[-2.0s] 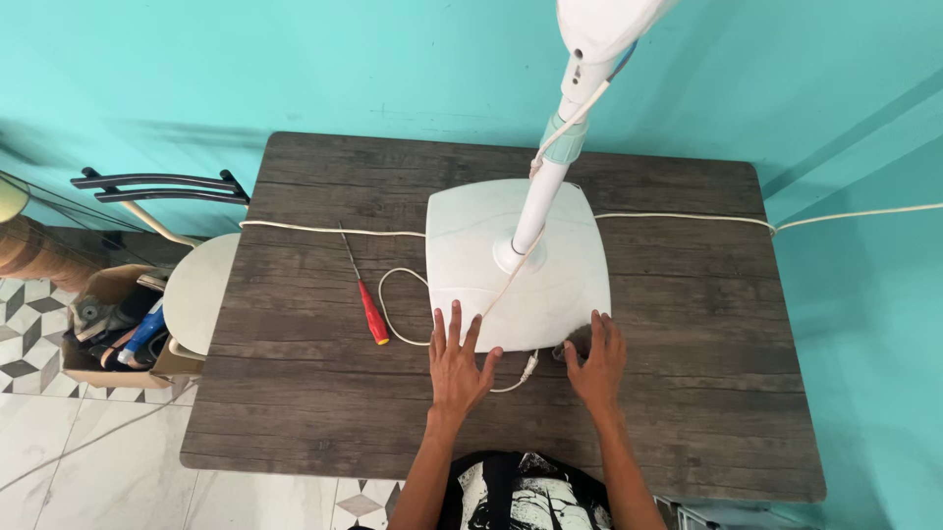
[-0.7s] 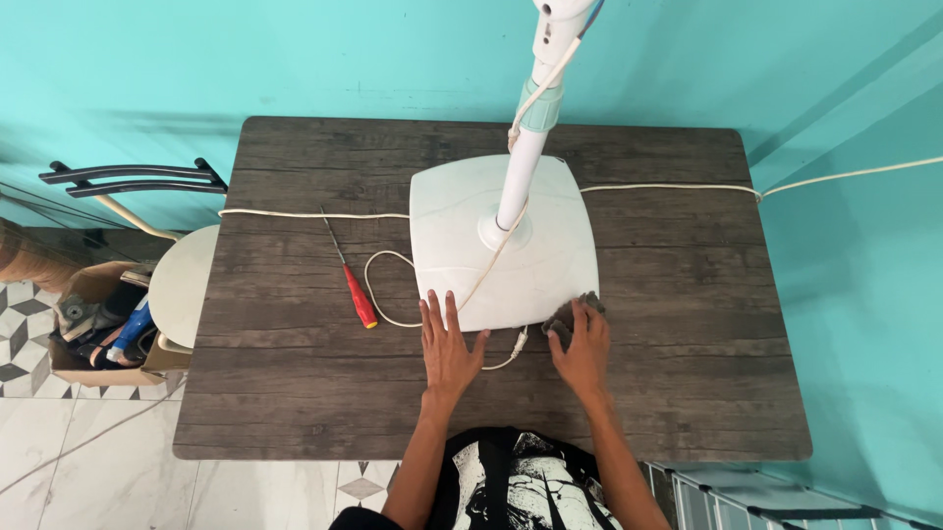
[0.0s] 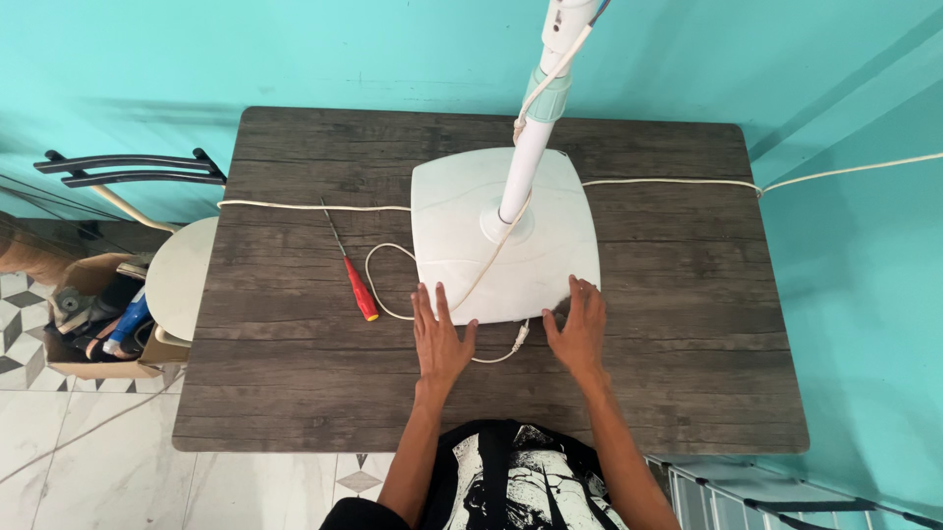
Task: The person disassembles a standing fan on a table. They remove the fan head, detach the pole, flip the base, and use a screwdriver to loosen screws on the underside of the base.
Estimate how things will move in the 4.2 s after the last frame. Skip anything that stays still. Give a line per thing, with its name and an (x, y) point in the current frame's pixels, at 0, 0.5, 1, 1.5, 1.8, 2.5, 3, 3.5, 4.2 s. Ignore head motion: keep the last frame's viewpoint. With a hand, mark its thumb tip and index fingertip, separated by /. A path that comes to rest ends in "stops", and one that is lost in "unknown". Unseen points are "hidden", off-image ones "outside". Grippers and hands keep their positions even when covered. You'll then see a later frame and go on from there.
white power cord with plug: (474, 283) (474, 283) (474, 283) (474, 283) (474, 283) (474, 283) (479, 292) (479, 320) (545, 287)
left hand: (475, 322)/(436, 282) (474, 306)/(434, 268) (478, 292)/(437, 254) (476, 295)/(436, 255) (477, 303)/(452, 268) (482, 309)/(461, 276) (468, 321)/(465, 312) (472, 343)/(469, 339) (562, 243)/(555, 232)
right hand: (546, 313)/(574, 277) (546, 311)/(573, 275) (543, 301)/(573, 265) (541, 303)/(571, 269) (538, 311)/(567, 278) (529, 316)/(555, 282) (512, 312)/(534, 278) (512, 315)/(527, 294) (499, 341)/(489, 340)

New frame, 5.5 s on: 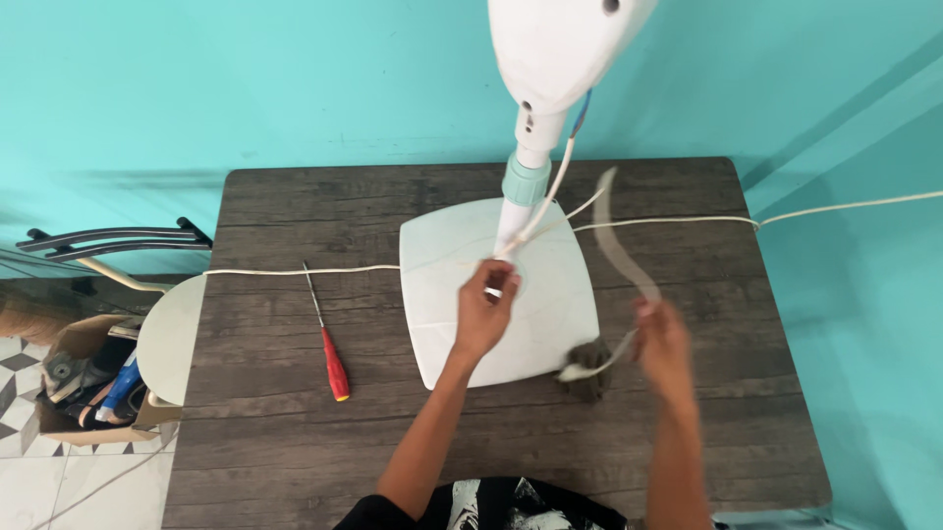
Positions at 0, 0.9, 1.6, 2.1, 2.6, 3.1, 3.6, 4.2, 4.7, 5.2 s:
white fan head with control column: (563, 44) (563, 44) (563, 44) (576, 12) (574, 1) outside outside outside outside outside
white power cord with plug: (604, 228) (406, 186) (386, 212) stops
left hand: (518, 278)/(513, 271) (487, 255)/(469, 243) (546, 209)/(507, 173) (563, 179)/(533, 154) (564, 184)/(540, 157) (551, 188)/(537, 159) (548, 187)/(526, 167) (559, 186)/(527, 158) stops
right hand: (649, 307)/(635, 308) (514, 175)/(482, 182) (546, 153)/(591, 76) (509, 120)/(518, 106) (515, 132)/(516, 100) (523, 143)/(514, 105) (510, 139)/(512, 111) (503, 113)/(513, 104) (512, 105)/(518, 97) (512, 117)/(513, 89)

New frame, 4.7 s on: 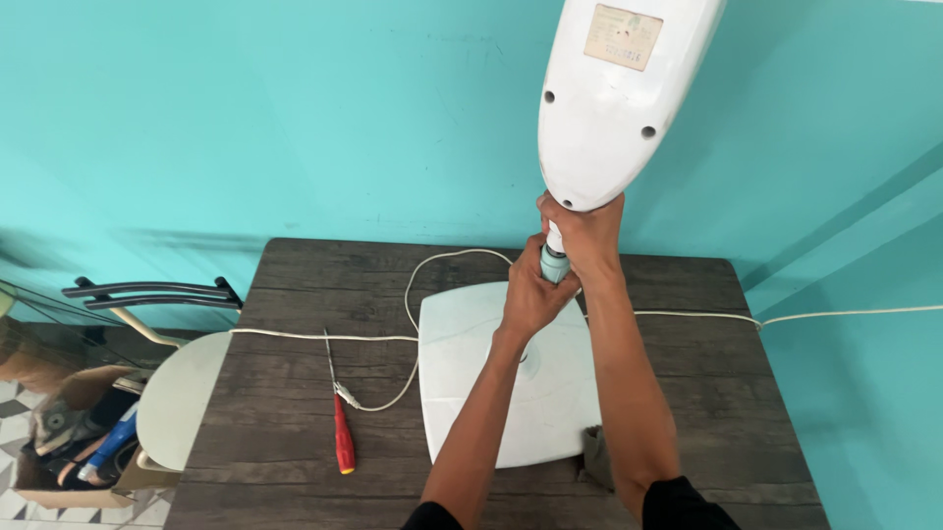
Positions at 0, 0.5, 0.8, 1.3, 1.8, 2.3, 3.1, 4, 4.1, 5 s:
white fan head with control column: (623, 81) (610, 70) (622, 69) (616, 49) (611, 52) (609, 58) (618, 60) (604, 55) (604, 56) (626, 46)
left hand: (578, 271)/(556, 246) (572, 270)/(554, 245) (572, 271)/(556, 250) (572, 265)/(552, 235) (551, 229)/(529, 164) (623, 126)/(582, 42) (630, 115)/(583, 25) (614, 118)/(575, 25) (610, 121)/(578, 28) (636, 104)/(590, 5)
right hand: (541, 198)/(548, 193) (541, 208)/(543, 185) (539, 210)/(544, 188) (535, 193)/(543, 176) (540, 187)/(543, 176) (546, 214)/(562, 179) (541, 235)/(552, 221) (540, 243)/(537, 233) (540, 245)/(534, 236) (544, 238)/(541, 224)

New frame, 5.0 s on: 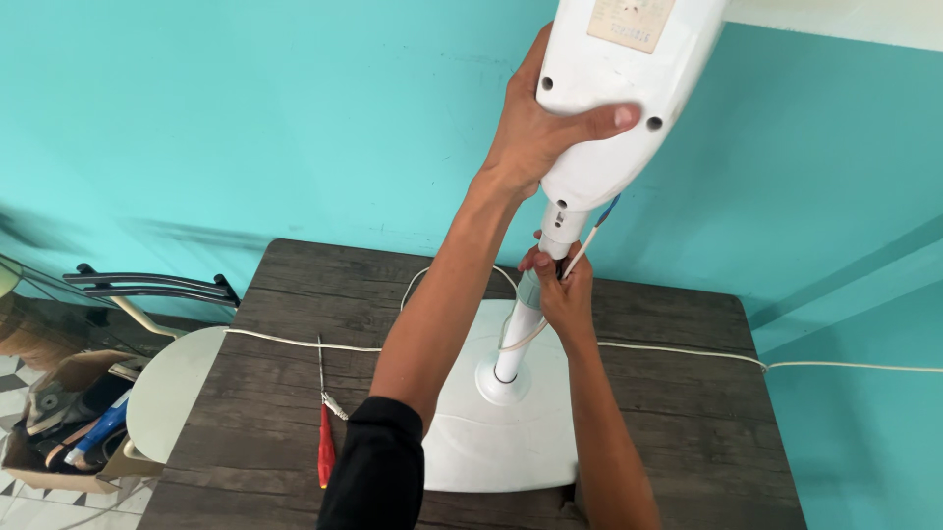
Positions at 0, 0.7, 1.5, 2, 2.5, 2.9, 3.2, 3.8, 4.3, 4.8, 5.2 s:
white fan head with control column: (631, 66) (642, 63) (628, 71) (635, 74) (613, 66) (592, 85) (617, 68) (738, 145) (850, 359) (885, 503) (765, 481)
left hand: (633, 125)/(595, 24) (651, 126)/(580, 4) (648, 125)/(572, 8) (651, 123)/(570, 8) (620, 107)/(599, 27) (610, 42)/(604, 17) (618, 99)/(599, 20) (656, 231)/(643, 80) (609, 485)/(604, 321) outside/(554, 467) outside/(531, 488)
right hand: (537, 253)/(537, 238) (528, 244)/(534, 230) (519, 238)/(540, 235) (522, 240)/(536, 239) (513, 250)/(523, 244) (511, 255)/(529, 251) (666, 153)/(702, 110) outside outside (841, 488)/(826, 433) (714, 470)/(704, 444)

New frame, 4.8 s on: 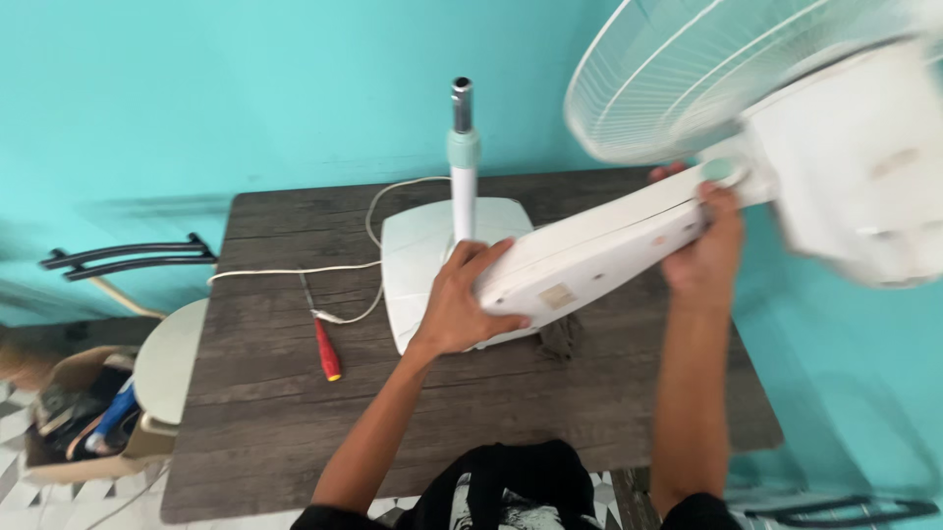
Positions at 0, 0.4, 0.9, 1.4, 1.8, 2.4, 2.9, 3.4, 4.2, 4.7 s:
white fan head with control column: (729, 177) (677, 250) (673, 294) (662, 319) (656, 326) (660, 332) (653, 321) (656, 318) (662, 326) (661, 326)
left hand: (526, 330)/(509, 246) (522, 364)/(506, 301) (548, 380)/(535, 327) (551, 397)/(534, 348) (550, 395)/(534, 350) (546, 390)/(529, 342) (547, 383)/(532, 338) (544, 383)/(535, 339) (554, 387)/(538, 336) (552, 388)/(539, 338)
right hand: (707, 188)/(699, 166) (650, 261)/(643, 251) (646, 311)/(638, 297) (641, 334)/(632, 321) (633, 334)/(628, 329) (633, 334)/(625, 331) (636, 353)/(636, 358) (690, 331)/(712, 314) (708, 351)/(730, 336) (707, 365)/(725, 348)

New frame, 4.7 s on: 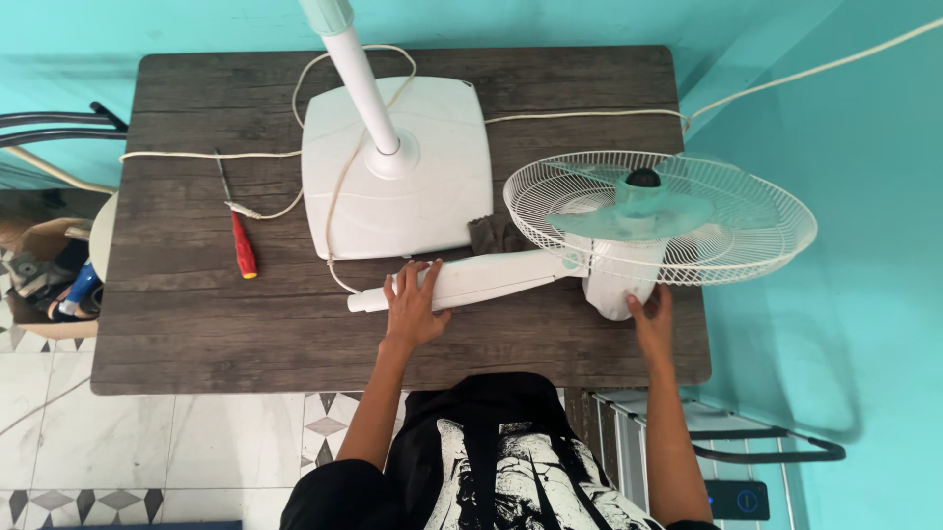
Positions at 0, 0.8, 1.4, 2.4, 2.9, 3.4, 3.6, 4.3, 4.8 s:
white fan head with control column: (607, 247) (601, 246) (582, 235) stops
white power cord with plug: (312, 65) (312, 65) (357, 213) (337, 65) (326, 50) outside (307, 51) (301, 160) (295, 212)
left hand: (451, 313)/(439, 261) (386, 281)/(379, 269) (317, 225)/(315, 219) (284, 225)/(284, 212) (243, 118)/(242, 119) outside (48, 56)/(58, 59) (261, 240)/(301, 245) (346, 331)/(349, 311)
right hand: (629, 297)/(658, 278) (644, 291)/(666, 286) (500, 269)/(513, 265) (417, 231)/(424, 237) (414, 229)/(421, 235) (400, 206)/(408, 204) (349, 190)/(370, 177) (293, 295)/(284, 303) (375, 297)/(346, 301)

